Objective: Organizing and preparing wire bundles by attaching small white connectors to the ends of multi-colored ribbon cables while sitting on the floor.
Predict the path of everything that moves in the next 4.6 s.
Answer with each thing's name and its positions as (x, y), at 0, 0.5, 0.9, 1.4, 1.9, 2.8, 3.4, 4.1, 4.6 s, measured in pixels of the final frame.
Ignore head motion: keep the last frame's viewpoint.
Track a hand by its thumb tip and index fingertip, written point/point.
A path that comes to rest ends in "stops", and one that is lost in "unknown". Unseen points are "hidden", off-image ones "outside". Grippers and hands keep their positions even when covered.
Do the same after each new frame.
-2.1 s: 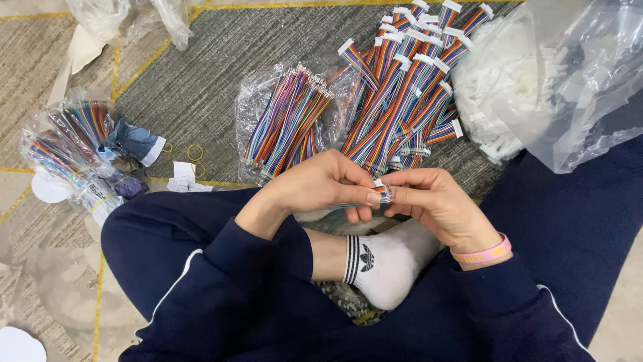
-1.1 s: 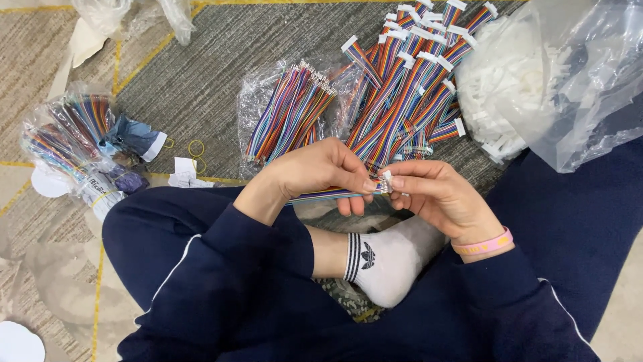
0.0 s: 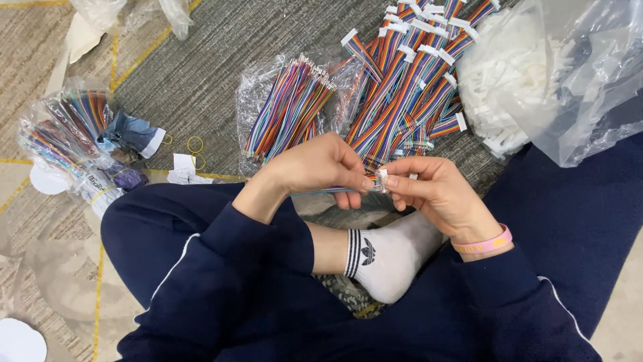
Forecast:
rainbow ribbon cable: (327, 190) (315, 184) (319, 184) (316, 183) (319, 184) (313, 178) (313, 181) (321, 170) (321, 170)
left hand: (364, 188)/(366, 194) (365, 184)/(365, 193) (362, 183)/(369, 190) (363, 177)/(370, 184) (369, 167)/(372, 181) (360, 167)/(366, 184) (359, 179)/(362, 193) (361, 171)/(369, 177) (365, 164)/(360, 181)

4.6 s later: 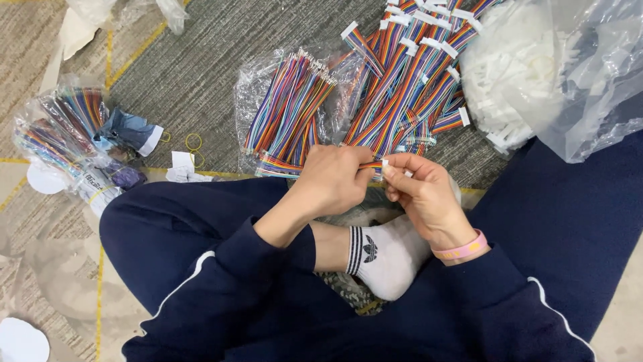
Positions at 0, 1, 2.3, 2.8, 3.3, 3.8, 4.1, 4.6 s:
rainbow ribbon cable: (320, 169) (351, 167) hidden hidden hidden hidden hidden hidden
small white connector: (385, 167) (402, 161) hidden hidden hidden hidden hidden hidden
rainbow ribbon cable: hidden hidden (275, 125) (347, 127) (354, 115) (342, 114) (348, 112) (348, 190)
left hand: (364, 163)/(359, 180) (352, 176)/(340, 188) (276, 139)/(268, 137) (340, 151)/(338, 118) (362, 153)/(351, 161) (351, 127)/(364, 127) (359, 136)/(366, 141) (372, 156)/(373, 154)
right hand: (383, 170)/(382, 164) (400, 160)/(398, 154) (410, 145)/(399, 140) (345, 171)/(335, 183) (367, 175)/(353, 173) (356, 188)/(352, 194) (359, 191)/(357, 196) (385, 150)/(373, 161)

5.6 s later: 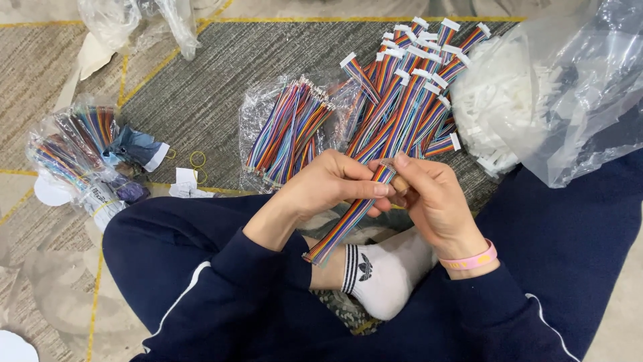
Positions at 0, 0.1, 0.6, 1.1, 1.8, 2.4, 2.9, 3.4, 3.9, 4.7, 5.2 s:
rainbow ribbon cable: (351, 215) (351, 218) (340, 209) (338, 211) (330, 197) (325, 203) (322, 201) (317, 207) stops
small white connector: hidden hidden hidden hidden (400, 181) (379, 178) (382, 186) (382, 190) stops
left hand: (382, 193)/(386, 191) (384, 195)/(386, 194) (383, 184)/(387, 186) (387, 183)/(390, 185) (372, 171)/(376, 170) (367, 189)/(372, 196) (369, 196)/(374, 201) (364, 204)/(369, 204) stops
right hand: (398, 152)/(398, 185) (390, 157)/(385, 180) (396, 154)/(392, 176) (396, 153)/(397, 186) (399, 183)/(386, 146) (382, 197)/(361, 165) (382, 199)/(366, 190) (392, 193)/(379, 183) (392, 192)/(380, 181) (387, 193)/(377, 179) (386, 193)/(377, 180)

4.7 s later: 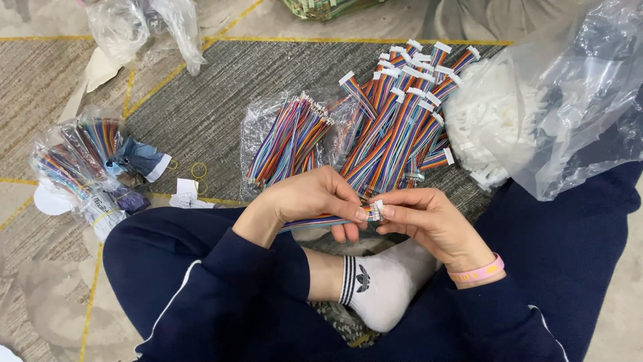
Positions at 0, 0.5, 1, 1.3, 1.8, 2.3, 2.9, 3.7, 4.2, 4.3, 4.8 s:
rainbow ribbon cable: (316, 221) (314, 222) (314, 219) (315, 218) (311, 218) (321, 214) (321, 214) (314, 207) (317, 209) (317, 209) (331, 188)
small white connector: (378, 210) (377, 210) (374, 210) (376, 213) (373, 207) (382, 202) (378, 204) (375, 206) (378, 200) (378, 200) (395, 192)
left hand: (361, 221)/(364, 225) (361, 221)/(364, 225) (361, 221)/(362, 223) (362, 221)/(363, 225) (362, 216)/(362, 223) (362, 210)/(367, 218) (359, 204)/(364, 211) (362, 202)/(371, 209) (363, 198)/(361, 211) (364, 199)/(364, 212) (376, 202)/(370, 197)
right hand: (385, 211)/(375, 198) (384, 212)/(375, 199) (382, 211)/(374, 200) (383, 215)/(375, 206) (374, 210)/(372, 201) (384, 204)/(381, 194) (378, 207)/(375, 196) (372, 207)/(370, 200) (377, 201)/(375, 196) (379, 201)/(376, 196) (397, 190)/(393, 186)

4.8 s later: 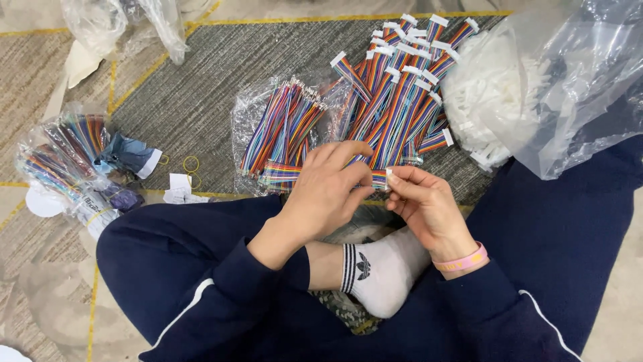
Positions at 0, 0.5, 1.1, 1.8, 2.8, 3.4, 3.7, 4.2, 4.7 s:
rainbow ribbon cable: (321, 178) (318, 178) (316, 179) (361, 177) hidden hidden hidden hidden hidden
small white connector: (389, 178) (385, 177) (384, 174) (410, 168) hidden hidden hidden hidden hidden
small white connectors: hidden hidden hidden hidden hidden hidden (575, 181) (387, 201) (396, 203)
left hand: (369, 191)/(362, 186) (372, 181)/(368, 177) (369, 178)/(373, 172) (354, 186)/(350, 170) (298, 126)/(303, 118) (304, 132)/(311, 126) (358, 157)/(364, 143) (383, 195)/(389, 191) (251, 124)/(245, 119)
right hand: (391, 177)/(387, 172) (388, 177)/(385, 173) (388, 175)/(384, 171) (412, 169)/(406, 162) (501, 99)/(515, 87) (557, 84)/(555, 80) (595, 178)/(572, 164) (392, 186)/(380, 180) (392, 177)/(377, 180)

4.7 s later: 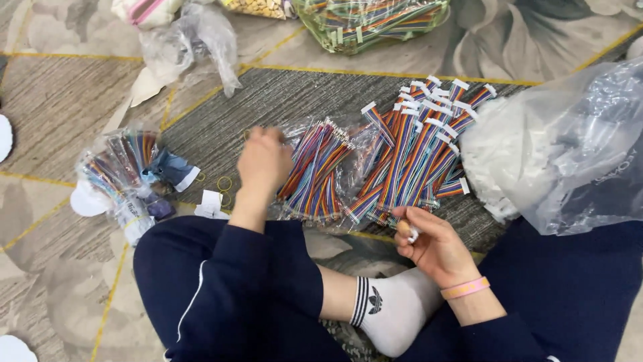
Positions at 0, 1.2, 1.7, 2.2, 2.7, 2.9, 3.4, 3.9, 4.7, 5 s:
rainbow ribbon cable: hidden (352, 173) (360, 169) (398, 152) (376, 154) (357, 163) (366, 156) (352, 167) (352, 242) (352, 247)
small white connectors: (413, 234) hidden (393, 225) (408, 249) (402, 222) (400, 227) (410, 221) (402, 227) (429, 208) (430, 210)
yellow rubber band: (249, 135) (229, 128) stops
left hand: (287, 148)/(282, 143) (337, 174)/(346, 195) (369, 186)/(359, 198) (383, 209)/(390, 180) (384, 200)/(388, 198) (378, 187)/(383, 188) (391, 196)/(396, 191) (361, 161)/(365, 170) (390, 218)/(388, 223) (391, 217)/(391, 225)
right hand: (411, 209)/(397, 211) (376, 225)/(365, 239) (372, 217)/(370, 230) (389, 216)/(378, 214) (380, 220)/(377, 225) (376, 222)/(373, 228) (382, 215)/(380, 223) (375, 224)/(371, 230) (397, 199)/(384, 192) (400, 196)/(383, 193)

